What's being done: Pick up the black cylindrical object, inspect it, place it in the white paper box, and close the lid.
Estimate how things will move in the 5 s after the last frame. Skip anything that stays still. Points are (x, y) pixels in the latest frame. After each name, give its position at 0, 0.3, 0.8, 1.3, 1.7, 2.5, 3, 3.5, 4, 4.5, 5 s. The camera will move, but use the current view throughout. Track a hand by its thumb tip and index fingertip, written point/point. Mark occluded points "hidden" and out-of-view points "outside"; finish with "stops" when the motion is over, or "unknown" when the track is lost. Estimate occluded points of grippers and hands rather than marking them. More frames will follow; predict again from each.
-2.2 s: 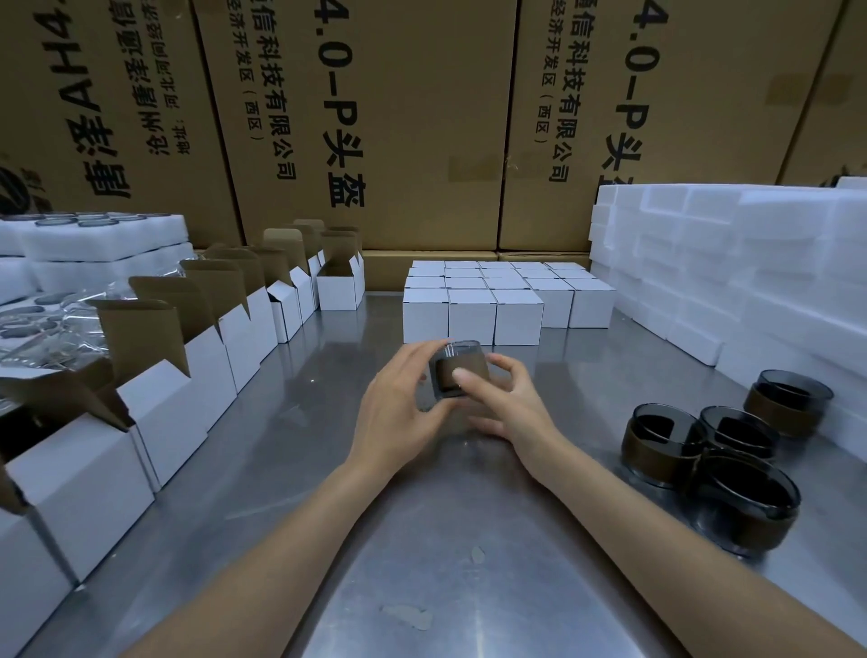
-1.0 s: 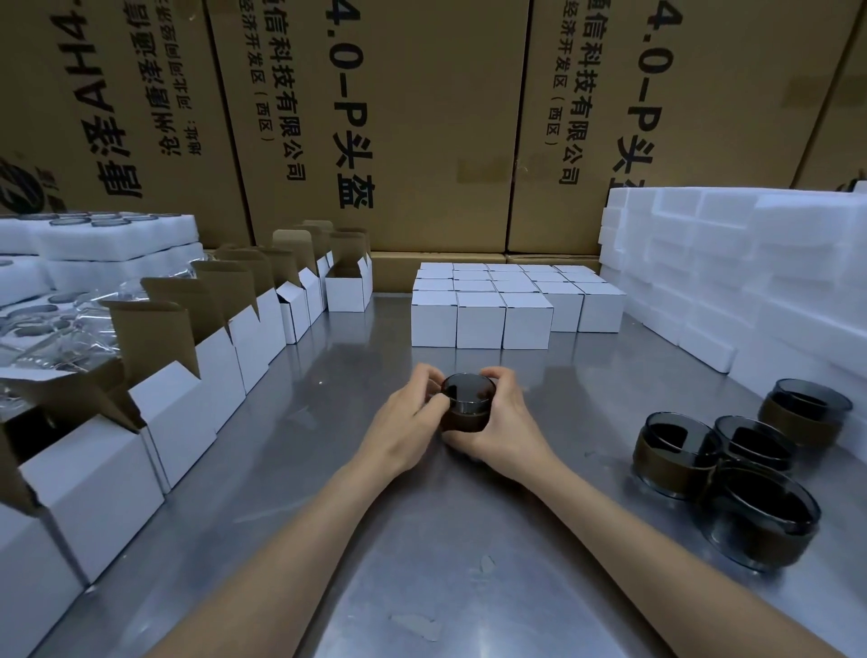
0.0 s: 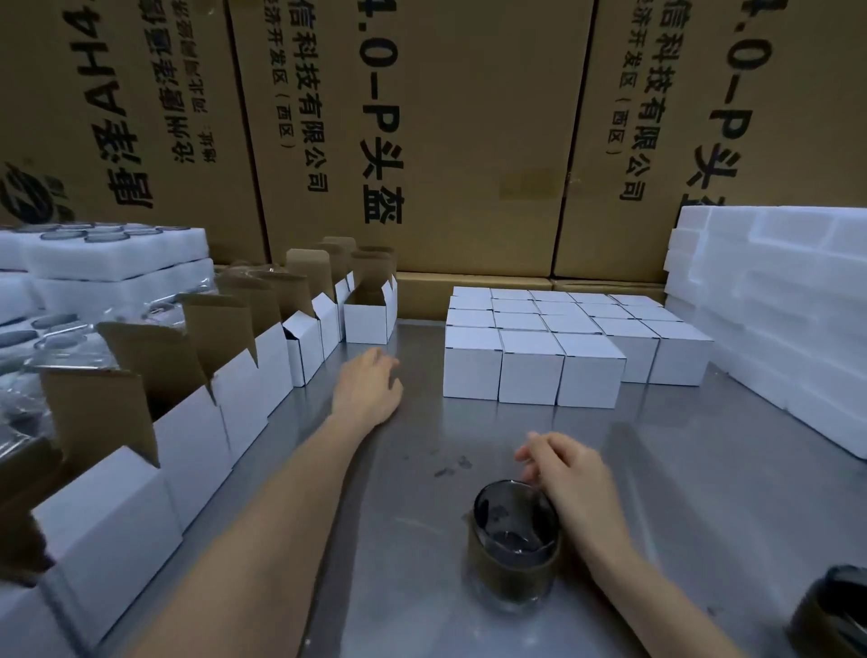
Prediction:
dark glass cup with brown band: (515, 545) (515, 545) (515, 545) (515, 545) (515, 545) (515, 545) (515, 545) (527, 606) (543, 474) (507, 452) (527, 459)
small white paper box: (368, 315) (372, 309) (375, 310) (412, 372) (500, 465) (525, 498) (522, 497) (522, 493) (526, 521) (535, 527) (539, 515)
left hand: (395, 373)/(392, 359) (402, 334)/(389, 310) (411, 322)/(392, 317) (451, 380)/(445, 359) (542, 458)/(541, 459) (505, 429)/(476, 404) (459, 431)/(444, 391) (519, 483)/(474, 408) (517, 477)/(488, 421) (531, 488)/(486, 410) (497, 435)/(484, 405)
right hand: (529, 433)/(516, 465) (521, 440)/(507, 458) (522, 441)/(509, 462) (532, 442)/(519, 460) (566, 438)/(562, 425) (546, 438)/(542, 414) (575, 441)/(569, 423) (489, 540)/(528, 538) (560, 452)/(569, 469) (530, 448)/(508, 446) (590, 408)/(543, 401)

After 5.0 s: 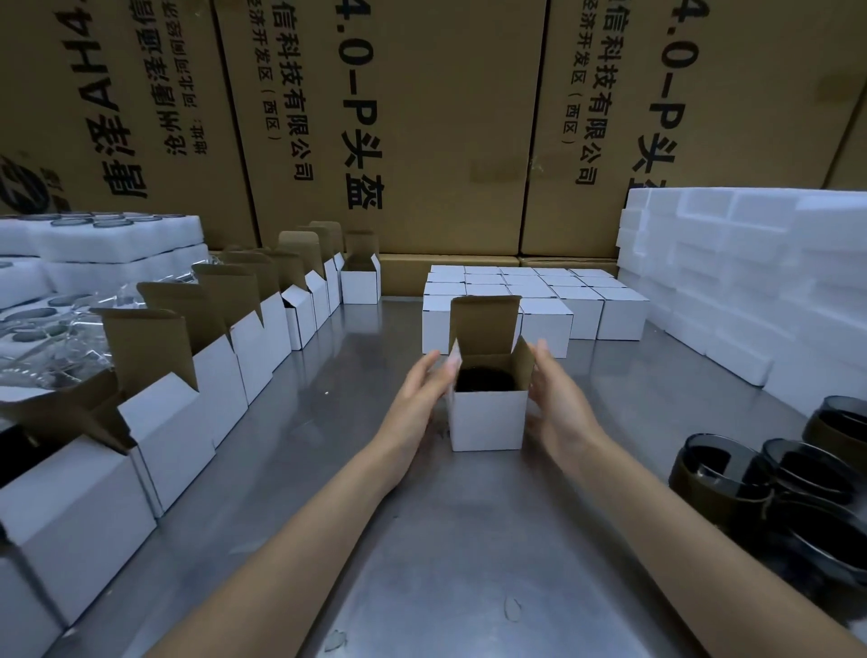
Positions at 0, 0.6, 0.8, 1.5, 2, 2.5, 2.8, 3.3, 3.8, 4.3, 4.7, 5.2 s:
small white paper box: (488, 407) (487, 411) (489, 409) (480, 413) (479, 413) (478, 398) (540, 374) (622, 338) (594, 328) stops
dark glass cup with brown band: (719, 482) (719, 482) (719, 482) (719, 482) (719, 482) (719, 482) (719, 482) (719, 482) (719, 482) (719, 482) (719, 482) (673, 455)
left hand: (458, 358)/(452, 346) (470, 381)/(460, 339) (467, 378)/(482, 370) (487, 385)/(478, 367) (475, 380)/(477, 372) (440, 353)/(449, 341) (417, 348)/(427, 343) (431, 335)/(405, 319) (453, 343)/(428, 319) (450, 356)/(428, 329) (445, 407)/(451, 385) (456, 434)/(463, 413)
right hand: (532, 340)/(499, 342) (496, 375)/(503, 341) (508, 370)/(502, 358) (507, 362)/(499, 359) (491, 384)/(496, 363) (463, 398)/(481, 382) (520, 378)/(548, 362) (602, 342)/(623, 323) (581, 338)/(605, 307) (570, 366)/(580, 352) (591, 437)/(595, 416) (564, 413)/(572, 403)

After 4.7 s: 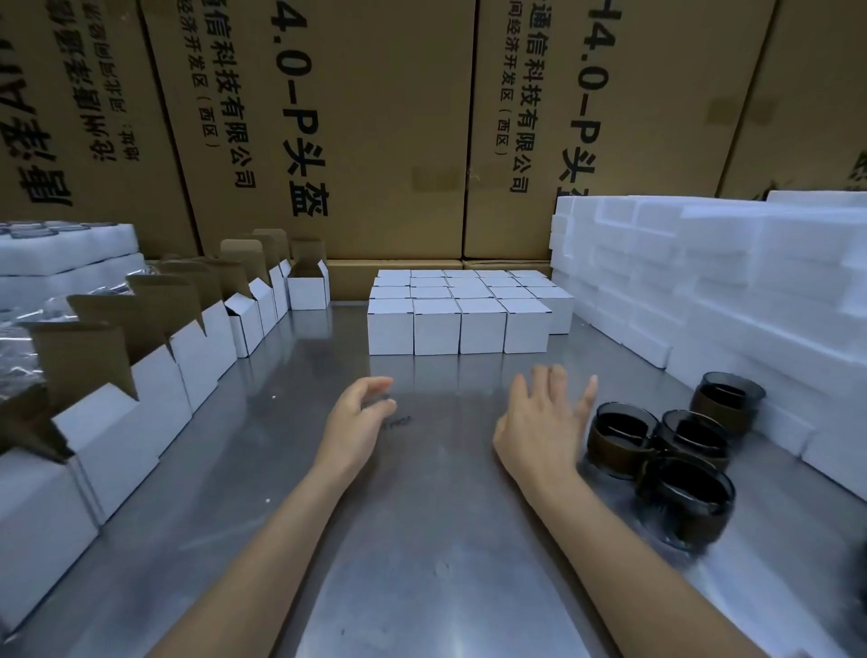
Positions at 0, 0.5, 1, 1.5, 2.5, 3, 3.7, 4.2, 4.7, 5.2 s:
dark glass cup with brown band: (623, 440) (574, 426) (446, 422) (427, 404) (413, 413) (432, 404) (435, 393) (434, 397) (439, 388) (426, 386)
left hand: (387, 402)/(392, 382) (396, 425)/(402, 406) (431, 451)/(421, 403) (417, 435)/(408, 381) (399, 382)/(391, 434) (440, 431)/(414, 381) (439, 426)/(411, 363) (440, 427)/(418, 362) (449, 432)/(403, 348) (429, 414)/(404, 357)
right hand: (517, 420)/(521, 402) (491, 400)/(499, 391) (426, 432)/(478, 377) (418, 439)/(435, 377) (430, 396)/(419, 425) (432, 393)/(423, 377) (452, 375)/(407, 409) (432, 396)/(435, 386) (442, 386)/(435, 385) (464, 372)/(412, 404)

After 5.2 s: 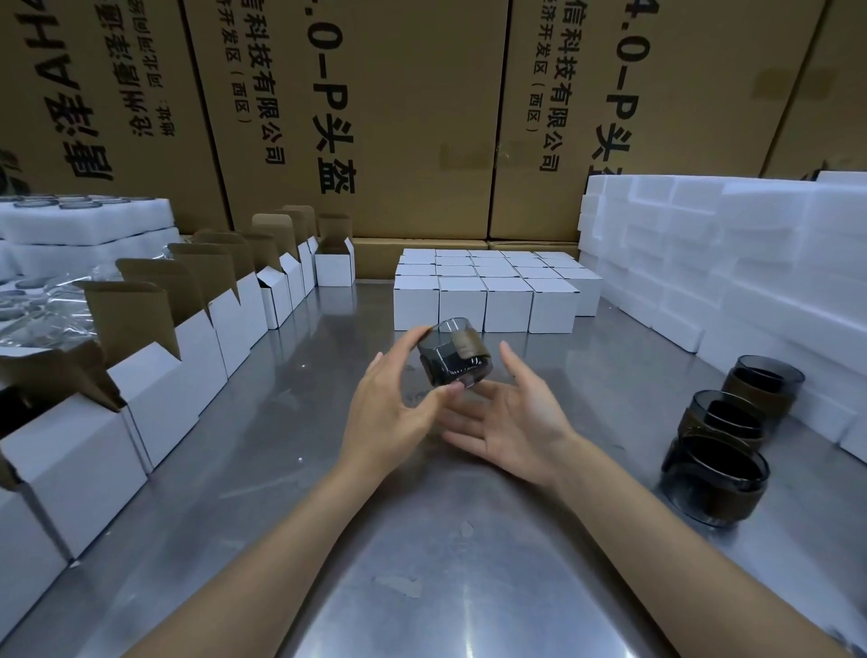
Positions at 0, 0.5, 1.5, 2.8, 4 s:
dark glass cup with brown band: (455, 354) (466, 353) (436, 398) hidden (421, 414)
small white paper box: (335, 263) (335, 263) (335, 263) hidden (378, 242)
left hand: (457, 383)/(433, 327) (468, 393)/(437, 320) (438, 410)/(427, 351) unknown
right hand: (492, 344)/(439, 373) (451, 365)/(486, 344) (437, 409)/(447, 367) unknown

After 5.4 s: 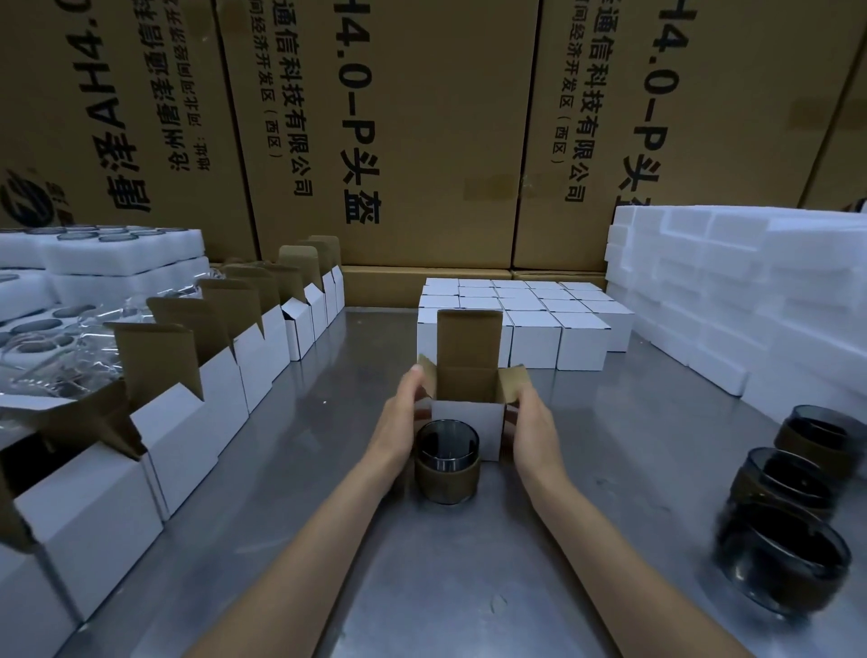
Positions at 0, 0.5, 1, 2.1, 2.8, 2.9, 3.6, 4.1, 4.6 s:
dark glass cup with brown band: (447, 461) (447, 461) (441, 446) (475, 408) hidden hidden hidden hidden hidden
small white paper box: (469, 408) (467, 408) (464, 395) (473, 435) (471, 433) (472, 434) (473, 435) (475, 436) (476, 419)
left hand: (425, 362)/(445, 385) (424, 369)/(424, 360) (455, 395)/(443, 364) (461, 383)/(463, 373) (450, 398)/(467, 393) (445, 399)/(467, 399) (478, 395)/(472, 382) (477, 413)/(476, 402) (449, 366)/(487, 382)
right hand: (517, 383)/(490, 403) (499, 375)/(509, 359) (435, 431)/(452, 438) (520, 376)/(511, 363) (504, 393)/(479, 390) (502, 387)/(477, 392) (490, 389)/(480, 387) (480, 402)/(479, 395) (448, 427)/(472, 401)

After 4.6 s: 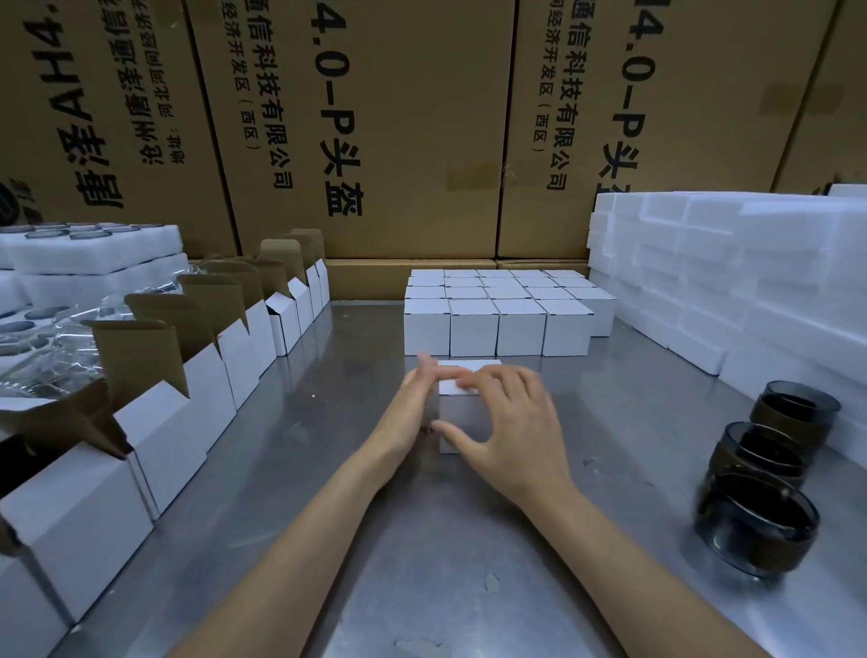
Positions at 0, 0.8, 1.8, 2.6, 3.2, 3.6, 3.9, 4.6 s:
small white paper box: (465, 406) (641, 341) (611, 325) (628, 336) stops
dark glass cup with brown band: (759, 456) (759, 456) (759, 456) (759, 456) (638, 453) (500, 456) (498, 445) (495, 431)
left hand: (436, 354)/(475, 369) (413, 343)/(384, 321) (438, 345)/(406, 317) (441, 439)/(439, 413) (459, 450)/(456, 419) (524, 504)/(502, 425) (497, 483)/(485, 418) (489, 411)/(503, 424)
right hand: (438, 415)/(461, 388) (623, 340)/(647, 322) (592, 321)/(633, 317) (624, 408)/(631, 398) (587, 412)/(592, 376) (492, 450)/(486, 379) (477, 474)/(495, 404) (486, 446)/(493, 386)

